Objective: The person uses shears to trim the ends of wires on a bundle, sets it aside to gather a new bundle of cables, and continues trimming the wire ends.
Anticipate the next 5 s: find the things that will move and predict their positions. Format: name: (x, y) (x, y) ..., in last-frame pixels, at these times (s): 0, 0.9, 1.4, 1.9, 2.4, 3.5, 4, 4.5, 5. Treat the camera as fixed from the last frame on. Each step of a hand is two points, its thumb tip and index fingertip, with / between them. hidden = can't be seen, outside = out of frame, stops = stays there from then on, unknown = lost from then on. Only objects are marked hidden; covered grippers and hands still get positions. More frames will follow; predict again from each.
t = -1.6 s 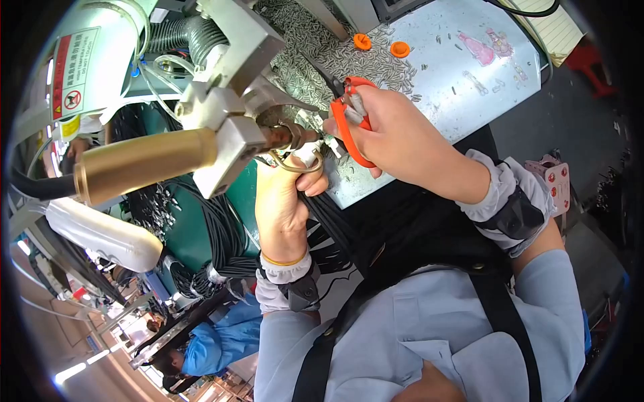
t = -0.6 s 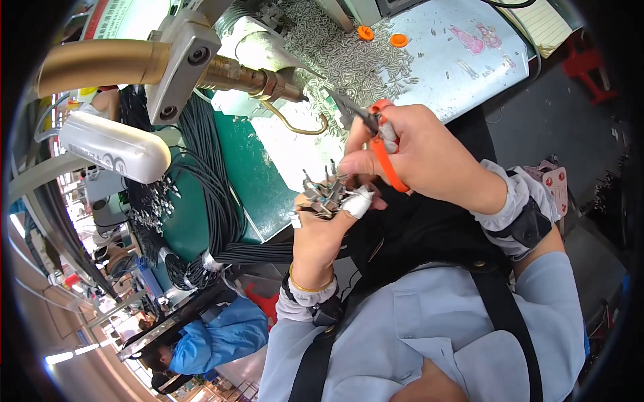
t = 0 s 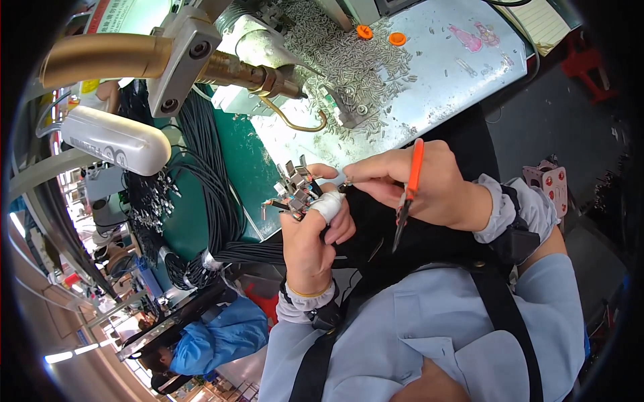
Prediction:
orange-handled shears: (409, 193) (386, 197) (389, 123) (347, 89) (350, 89) (390, 149) (404, 135) (400, 223) (397, 171)
bundle of black cables with metal connectors: (307, 196) (306, 206) (302, 155) (306, 155) (302, 153) (322, 205) (303, 208) (312, 202) (313, 212)
left hand: (329, 198)/(328, 174) (333, 192)/(327, 182) (314, 127)/(315, 118) (310, 127)/(308, 114) (310, 121)/(309, 117) (358, 205)/(364, 186) (334, 195)/(327, 179) (342, 204)/(342, 182) (348, 194)/(333, 180)
right hand: (371, 189)/(360, 175) (371, 214)/(398, 195) (359, 135)/(376, 144) (343, 102)/(345, 105) (342, 103)/(346, 105) (356, 171)/(357, 176) (369, 157)/(362, 161) (380, 189)/(364, 188) (364, 184)/(366, 177)

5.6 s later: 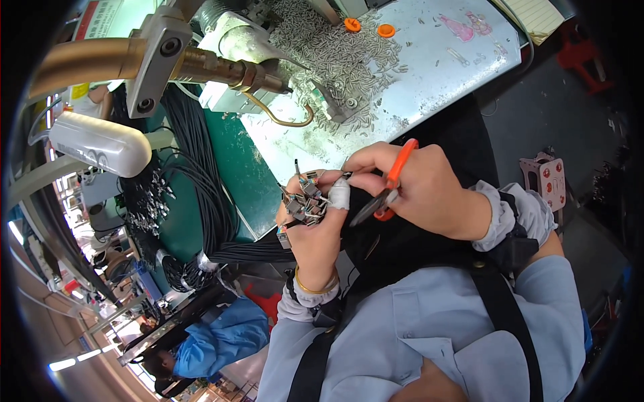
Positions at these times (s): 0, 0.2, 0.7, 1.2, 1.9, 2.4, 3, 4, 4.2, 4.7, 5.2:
orange-handled shears: (387, 189) (380, 194) (384, 185) (387, 154) (332, 83) (361, 98) (379, 131) (388, 202) (395, 173) (387, 178) (378, 190)
bundle of black cables with metal connectors: (307, 203) (321, 206) (297, 203) (287, 154) (295, 156) (284, 162) (316, 197) (299, 194) (296, 199) (304, 206) (293, 206)
left hand: (344, 188)/(329, 177) (346, 187)/(331, 175) (334, 189)/(325, 177) (308, 139)/(307, 130) (294, 117)/(294, 113) (304, 140)/(306, 130) (348, 194)/(343, 173) (318, 202)/(311, 164) (316, 205)/(311, 172) (338, 193)/(318, 179) (329, 192)/(314, 183)
right hand: (364, 178)/(365, 167) (357, 175)/(360, 164) (364, 202)/(388, 187) (357, 167)/(375, 173) (323, 92)/(332, 97) (332, 111)/(349, 121) (346, 165)/(343, 154) (359, 179)/(338, 175) (354, 187)/(347, 177) (355, 178)/(350, 166) (368, 198)/(387, 187)

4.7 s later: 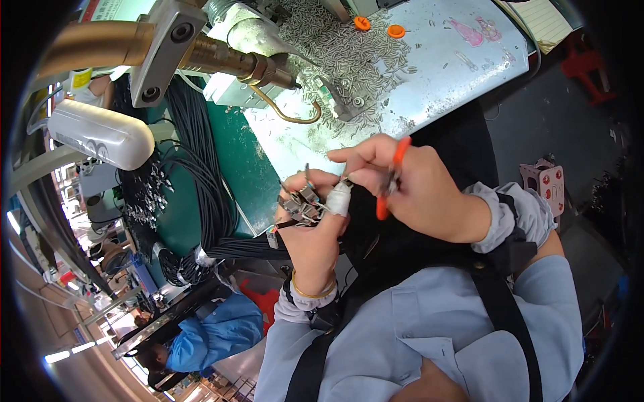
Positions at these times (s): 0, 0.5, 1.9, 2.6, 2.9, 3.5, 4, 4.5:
orange-handled shears: (391, 179) (381, 190) (340, 87) (364, 150) (406, 145) (394, 200) (396, 195) (401, 163)
bundle of black cables with metal connectors: (307, 203) (296, 203) (299, 150) (319, 190) (308, 182) (303, 188) (316, 209) (325, 201)
left hand: (341, 191)/(322, 177) (333, 190)/(318, 180) (301, 113)/(304, 109) (349, 182)/(343, 162) (337, 189)/(343, 166) (343, 191)/(330, 177) (346, 187)/(336, 172) (353, 178)/(342, 165)
right hand: (359, 178)/(355, 165) (371, 198)/(390, 188) (328, 94)/(341, 97) (352, 156)/(359, 146) (382, 162)/(384, 155) (373, 174)/(353, 164) (366, 171)/(362, 160) (369, 160)/(370, 158)

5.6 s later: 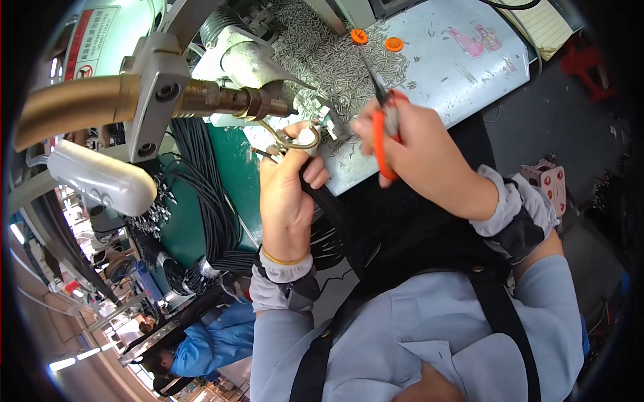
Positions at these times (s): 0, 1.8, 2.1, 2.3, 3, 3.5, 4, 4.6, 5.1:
orange-handled shears: (384, 119) (376, 160) (374, 168) (372, 167) (404, 227) (394, 220) (404, 192) (407, 187) (417, 184)
bundle of black cables with metal connectors: (297, 169) (331, 205) (325, 208) (331, 213) (313, 206) (319, 214) (316, 214) (317, 220) (307, 211)
left hand: (308, 136)/(308, 125) (361, 208)/(342, 175) (356, 210)/(342, 197) (361, 212)/(347, 194) (342, 202)/(338, 182) (352, 196)/(339, 183) (352, 198)/(337, 181) (351, 205)/(338, 184) (347, 200)/(336, 185)
right hand: (352, 135)/(374, 145) (346, 194)/(355, 189) (346, 198)/(353, 191) (346, 191)/(354, 182) (373, 190)/(358, 177) (370, 189)/(365, 182) (371, 197)/(368, 179) (373, 185)/(371, 181) (369, 193)/(375, 187)

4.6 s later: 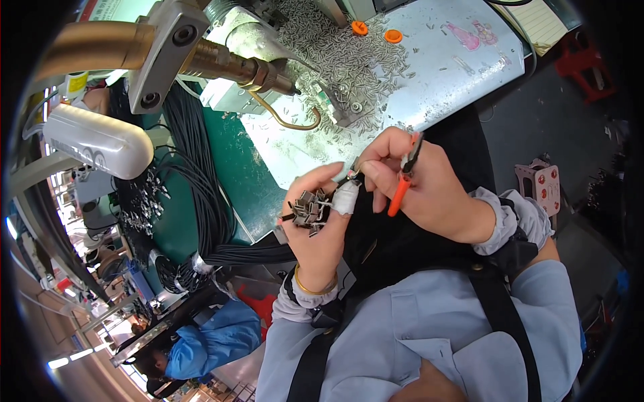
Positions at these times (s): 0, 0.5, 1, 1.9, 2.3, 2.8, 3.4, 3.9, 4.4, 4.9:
orange-handled shears: (406, 173) (416, 169) (386, 175) (337, 89) (353, 98) (354, 178) (400, 202) (399, 165) (404, 179) (382, 186)
bundle of black cables with metal connectors: (314, 207) (304, 198) (294, 170) (296, 156) (284, 145) (323, 204) (310, 199) (308, 209) (311, 202) (301, 198)
left hand: (348, 193)/(335, 171) (345, 187)/(333, 172) (324, 162)/(319, 151) (299, 119)/(300, 115) (308, 133)/(309, 122) (349, 191)/(346, 166) (344, 195)/(343, 168) (346, 188)/(334, 167) (352, 186)/(333, 169) (339, 178)/(327, 165)
right hand: (371, 170)/(369, 167) (368, 178)/(373, 173) (369, 190)/(399, 186) (330, 98)/(344, 101) (339, 103)/(349, 106) (363, 172)/(353, 156) (368, 178)/(347, 166) (361, 171)/(357, 165) (365, 171)/(365, 163) (370, 190)/(395, 186)

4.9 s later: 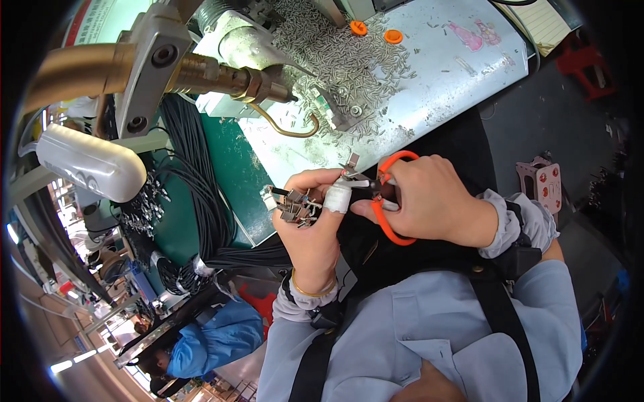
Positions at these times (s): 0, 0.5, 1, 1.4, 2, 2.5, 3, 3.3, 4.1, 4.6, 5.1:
orange-handled shears: (384, 191) (369, 99) (340, 89) (348, 92) (396, 127) (381, 112) (342, 90) (341, 90) (399, 135) (408, 188) (388, 156)
bundle of black cables with metal connectors: (302, 205) (291, 154) (297, 163) (288, 156) (298, 195) (290, 162) (297, 164) (297, 164) (298, 193) (331, 210) (323, 206)
left hand: (341, 185)/(328, 171) (306, 126)/(305, 116) (298, 126)/(298, 120) (305, 130)/(302, 122) (331, 190)/(329, 167) (311, 136)/(311, 128) (300, 121)/(302, 116) (298, 119)/(302, 119) (331, 182)/(332, 159) (366, 204)/(370, 187) (353, 201)/(341, 168)
right hand: (372, 196)/(397, 192) (345, 115)/(367, 122) (328, 100)/(344, 104) (333, 106)/(346, 105) (357, 148)/(360, 154) (353, 122)/(362, 125) (324, 103)/(346, 105) (323, 103)/(342, 105) (375, 129)/(376, 108) (363, 176)/(358, 160) (362, 162)/(352, 142)

